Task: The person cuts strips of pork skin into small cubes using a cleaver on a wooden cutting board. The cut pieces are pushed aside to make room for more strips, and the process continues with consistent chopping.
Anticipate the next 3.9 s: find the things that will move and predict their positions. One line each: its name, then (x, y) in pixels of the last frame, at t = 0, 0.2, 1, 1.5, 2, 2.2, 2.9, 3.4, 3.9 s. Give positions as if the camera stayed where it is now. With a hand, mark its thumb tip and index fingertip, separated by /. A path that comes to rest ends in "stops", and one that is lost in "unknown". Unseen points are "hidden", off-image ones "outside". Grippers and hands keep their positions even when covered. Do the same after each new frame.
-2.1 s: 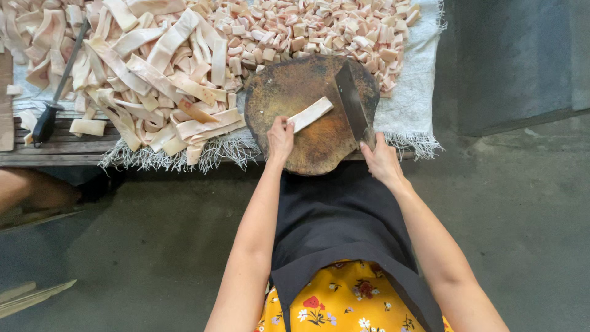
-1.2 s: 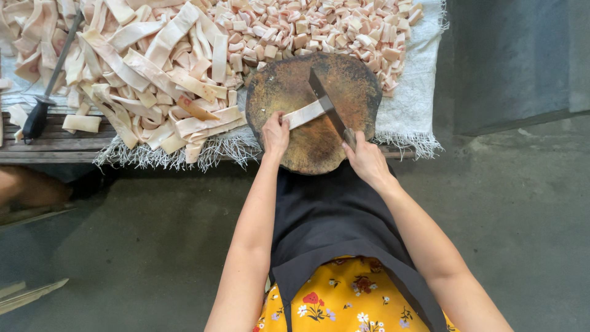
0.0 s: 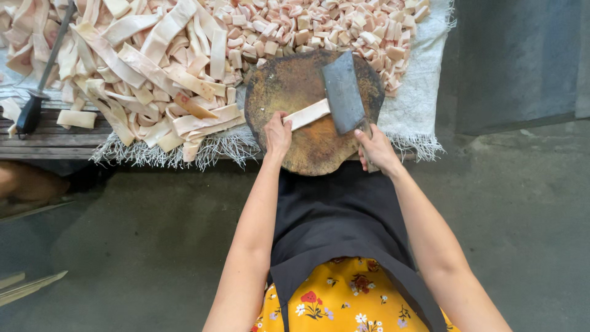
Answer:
steel cleaver: (347, 99) (342, 80) (335, 98) (318, 101) (339, 91) (336, 61) (339, 102) (334, 69) (326, 107)
right hand: (355, 130)/(357, 130) (353, 128)/(362, 120) (344, 133)/(350, 132) (332, 139)/(343, 130) (349, 133)/(356, 131) (343, 128)/(353, 119) (351, 139)/(355, 142) (347, 129)/(356, 120) (341, 148)/(351, 147)

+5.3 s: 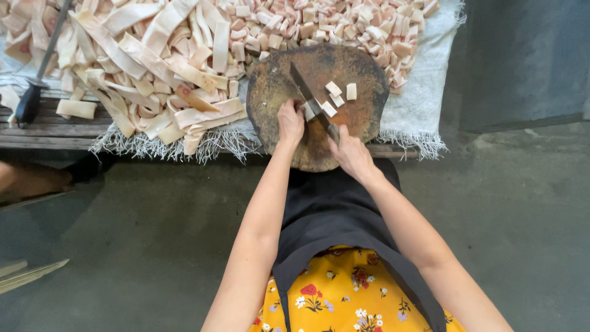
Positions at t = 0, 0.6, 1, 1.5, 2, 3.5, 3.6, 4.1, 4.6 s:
steel cleaver: (313, 102) (314, 95) (304, 87) (304, 119) (337, 104) (318, 113) (318, 106) (325, 97) (309, 75)
brownish tapered pork skin strip: (196, 100) (196, 100) (196, 100) (196, 100) (195, 104) (298, 118) (299, 116) (294, 106) (298, 109)
left hand: (301, 107)/(299, 102) (302, 113)/(302, 105) (303, 115)/(304, 106) (231, 111)/(214, 104) (195, 117)/(196, 112) (280, 114)/(280, 112) stops
right hand: (330, 140)/(340, 131) (333, 136)/(342, 128) (321, 121)/(332, 113) (324, 155)/(334, 145) (348, 142)/(360, 136) (334, 152)/(345, 144) (332, 145)/(344, 139) (340, 132)/(346, 133) (327, 126)/(336, 120)

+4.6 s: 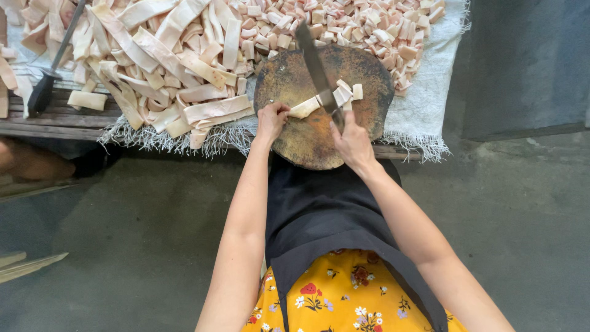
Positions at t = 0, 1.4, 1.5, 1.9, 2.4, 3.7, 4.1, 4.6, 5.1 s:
steel cleaver: (318, 74) (333, 106) (330, 98) (314, 105) (322, 118) (336, 90) (317, 121) (352, 95) (354, 95)
long pale pink pork skin strip: (217, 108) (217, 108) (217, 108) (217, 108) (217, 108) (217, 108) (217, 108) (216, 98) (312, 84)
small bunch of pork skin cubes: (346, 93) (346, 93) (346, 93) (346, 93) (346, 93) (351, 93) (339, 96) (358, 80) (357, 83)
left hand: (285, 112)/(288, 108) (293, 111)/(292, 109) (296, 111)/(295, 109) (296, 111)/(296, 108) (296, 112)/(295, 109) (296, 110)/(293, 100) (197, 118)/(182, 114) (203, 92)/(197, 89) (285, 83)/(285, 77)
right hand: (334, 125)/(343, 119) (345, 145)/(352, 142) (344, 142)/(352, 134) (328, 142)/(340, 135) (339, 156)/(351, 145) (348, 136)/(356, 130) (341, 156)/(347, 145) (358, 138)/(368, 134) (359, 140)/(367, 130)

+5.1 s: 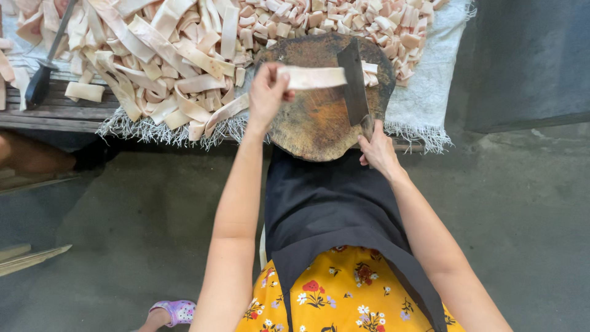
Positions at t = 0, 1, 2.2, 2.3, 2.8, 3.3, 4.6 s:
steel cleaver: (355, 88) (336, 86) (323, 89) (322, 93) (341, 50) (323, 92) (338, 96)
long pale pink pork skin strip: (312, 77) (303, 106) (303, 101) (299, 106) (307, 102) (300, 104) (300, 105)
left hand: (284, 76)/(284, 70) (276, 114)/(273, 112) (278, 114)/(275, 110) (275, 113)/(271, 111) (285, 108)/(282, 105) (278, 108)/(275, 106) (285, 107)/(283, 104)
right hand: (360, 134)/(368, 124) (351, 131)/(362, 127) (337, 132)/(349, 125) (338, 133)/(351, 124) (350, 112)/(362, 99) (338, 133)/(350, 126) (349, 134)/(357, 136)

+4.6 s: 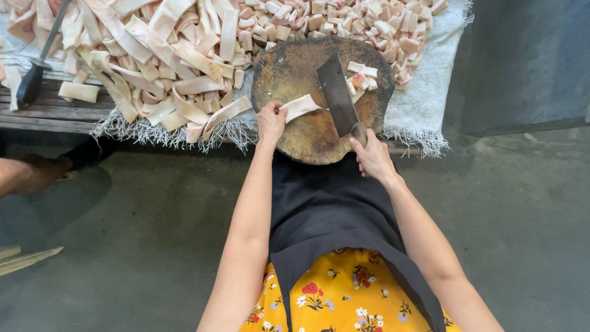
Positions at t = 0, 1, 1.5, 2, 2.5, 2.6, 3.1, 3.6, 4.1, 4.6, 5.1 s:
steel cleaver: (339, 99) (330, 95) (315, 101) (328, 72) (316, 94) (316, 93) (311, 112) (346, 92) stops
long cream pork skin strip: (227, 112) (227, 112) (227, 112) (227, 112) (227, 112) (227, 112) (227, 112) (217, 103) (304, 96) (300, 107) (300, 108)
left hand: (285, 109)/(282, 106) (294, 107)/(292, 102) (297, 105)/(293, 102) (297, 103)/(299, 100) (305, 104)/(303, 100) (307, 105)/(306, 101) (206, 124)/(200, 117) (213, 97)/(214, 99) (274, 102)/(279, 99) (308, 105)/(309, 99) (318, 104)/(316, 103)
right hand: (350, 138)/(357, 139) (344, 138)/(350, 133) (328, 141)/(340, 136) (341, 123)/(350, 111) (328, 137)/(340, 131) (331, 135)/(342, 132) (335, 153)/(342, 138) (360, 135)/(368, 130) (356, 134)/(366, 130) stops

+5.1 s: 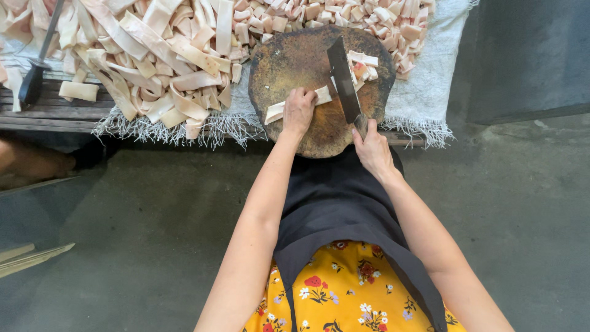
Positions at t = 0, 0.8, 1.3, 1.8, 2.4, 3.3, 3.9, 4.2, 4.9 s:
steel cleaver: (346, 85) (346, 84) (345, 83) (346, 83) (345, 83) (345, 82) (322, 87) (333, 89) (323, 80)
long cream pork skin strip: (298, 104) (298, 103) (299, 103) (299, 103) (311, 94) (304, 101) (304, 100) (298, 102) (302, 94)
left hand: (316, 99)/(314, 98) (316, 100)/(314, 97) (251, 121)/(251, 117) (263, 128)/(260, 121) (286, 102)/(277, 99) (279, 110)/(275, 109) (282, 110)/(280, 109) (279, 109)/(276, 108) (287, 104)/(283, 104)
right hand: (354, 130)/(367, 122) (354, 130)/(368, 122) (355, 130)/(368, 124) (354, 128)/(367, 120) (352, 123)/(363, 115) (354, 120)/(360, 120) (336, 127)/(349, 119) (346, 132)/(355, 129) (338, 125)/(350, 117)

